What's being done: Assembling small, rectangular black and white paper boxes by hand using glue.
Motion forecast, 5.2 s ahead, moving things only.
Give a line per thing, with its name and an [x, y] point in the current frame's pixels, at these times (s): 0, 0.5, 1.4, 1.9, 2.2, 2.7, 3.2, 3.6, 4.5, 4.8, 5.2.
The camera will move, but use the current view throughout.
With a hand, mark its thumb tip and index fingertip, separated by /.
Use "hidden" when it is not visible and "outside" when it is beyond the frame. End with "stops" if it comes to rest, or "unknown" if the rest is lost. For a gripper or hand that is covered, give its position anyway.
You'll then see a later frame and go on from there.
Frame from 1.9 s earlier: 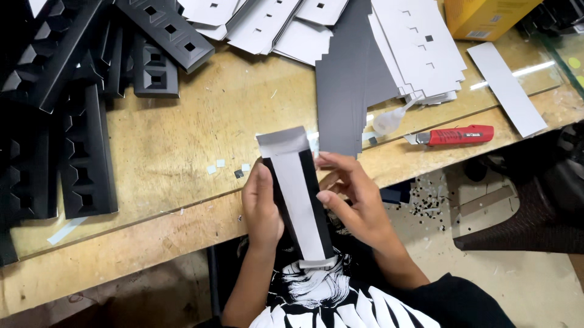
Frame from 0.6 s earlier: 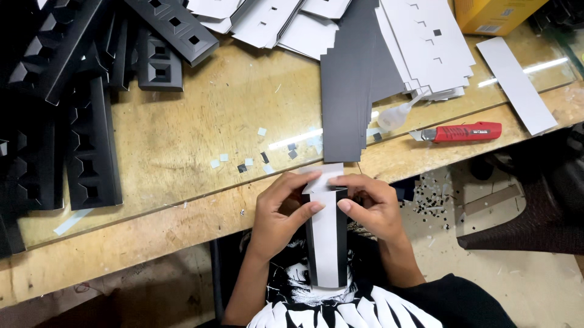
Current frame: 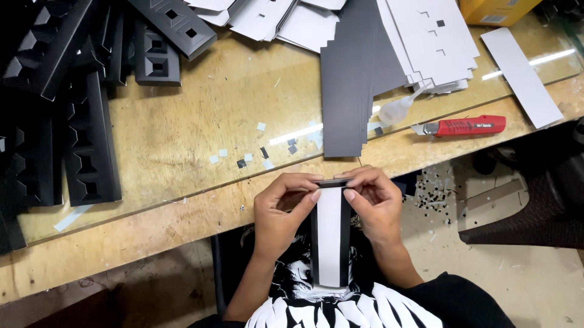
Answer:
long black and white paper box: [330, 235] [330, 234] [330, 220] [328, 264] [322, 272] [321, 267] stops
translucent glue bottle: [397, 110] [397, 110] [397, 110] [397, 110] [397, 110] [399, 117] [400, 208] [376, 205] [365, 200] stops
left hand: [318, 192]/[314, 184] [314, 191]/[319, 190] [310, 173]/[313, 145] [295, 177]/[323, 189] [292, 182]/[308, 202] [290, 182]/[305, 198] [287, 187]/[306, 183] [290, 188]/[308, 185] [287, 186]/[311, 184] stops
right hand: [343, 189]/[350, 183] [344, 188]/[346, 189] [365, 152]/[359, 143] [348, 177]/[351, 174] [416, 139]/[445, 131] [386, 121]/[396, 109] [389, 210]/[397, 192] [359, 200]/[366, 190] [348, 195]/[356, 187] stops

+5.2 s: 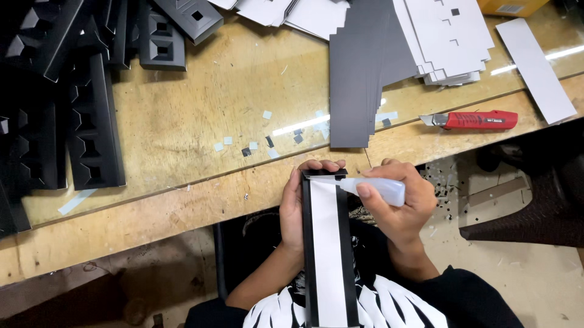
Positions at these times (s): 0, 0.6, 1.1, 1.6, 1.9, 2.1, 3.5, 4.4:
long black and white paper box: [328, 251] [327, 252] [326, 253] [324, 255] [322, 256] [321, 256] [327, 249] [392, 176]
translucent glue bottle: [375, 190] [406, 189] [430, 194] [439, 178] [425, 100] [409, 96] stops
left hand: [294, 171]/[320, 169] [293, 170]/[318, 169] [298, 169]/[315, 178] [293, 165]/[306, 186] [287, 164]/[301, 186] [285, 165]/[300, 186] [295, 164]/[310, 176] [285, 190]/[245, 166]
right hand: [359, 185]/[368, 176] [390, 179]/[398, 175] [429, 187]/[432, 180] [451, 173]/[443, 167] [409, 103]/[439, 89] [397, 100]/[421, 81] [341, 178]/[334, 171] [423, 177]/[458, 150]

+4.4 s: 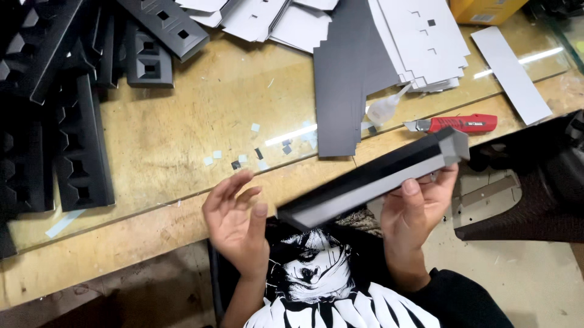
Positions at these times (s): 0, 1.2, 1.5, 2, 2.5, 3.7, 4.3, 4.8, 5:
long black and white paper box: [374, 182] [321, 229] [322, 232] [320, 223] [301, 189] [314, 234] [328, 242] [337, 246] [338, 247]
left hand: [269, 202]/[230, 180] [308, 218]/[299, 186] [313, 215]/[303, 181] [303, 206]/[288, 175] [315, 213]/[298, 191] [315, 206]/[303, 179] [309, 202]/[318, 194] [324, 201]/[320, 198] [324, 202]/[324, 202]
right hand: [404, 182]/[435, 154] [330, 219]/[334, 172] [328, 221]/[331, 176] [328, 215]/[338, 167] [328, 210]/[320, 188] [327, 209]/[322, 176] [337, 197]/[338, 191] [348, 198]/[352, 195] [348, 200]/[349, 200]

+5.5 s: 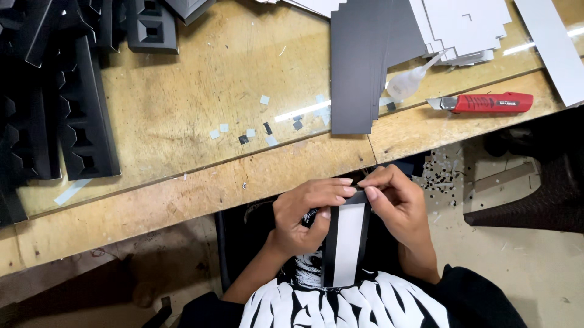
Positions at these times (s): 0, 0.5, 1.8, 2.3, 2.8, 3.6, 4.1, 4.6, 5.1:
long black and white paper box: [347, 239] [339, 216] [326, 258] stops
translucent glue bottle: [406, 83] [406, 83] [406, 83] [404, 86] [419, 196] [380, 192] [378, 192] [378, 192] [394, 194]
left hand: [332, 202]/[343, 201] [327, 177]/[328, 143] [296, 166]/[303, 195] [290, 162]/[307, 181] [299, 190]/[314, 177] stops
right hand: [368, 187]/[363, 183] [374, 150]/[373, 146] [366, 170]/[376, 161] [386, 88]/[404, 78] [415, 206]/[421, 182] [363, 192]/[370, 178] [362, 190]/[368, 178] [362, 190]/[369, 177] [381, 189]/[385, 180]

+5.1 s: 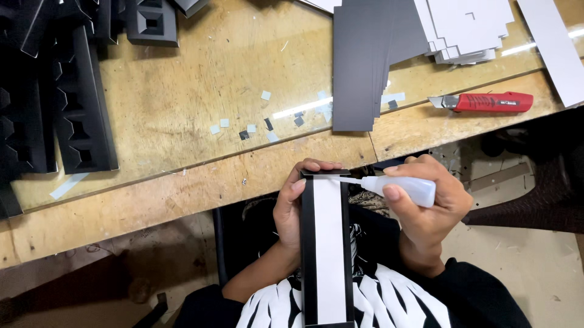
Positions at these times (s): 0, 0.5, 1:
translucent glue bottle: [399, 189] [417, 188] [448, 195]
left hand: [302, 183]/[316, 172] [293, 179]/[317, 173] [309, 140]/[311, 179]
right hand: [387, 183]/[390, 175] [411, 184]/[414, 174] [459, 193]/[448, 185]

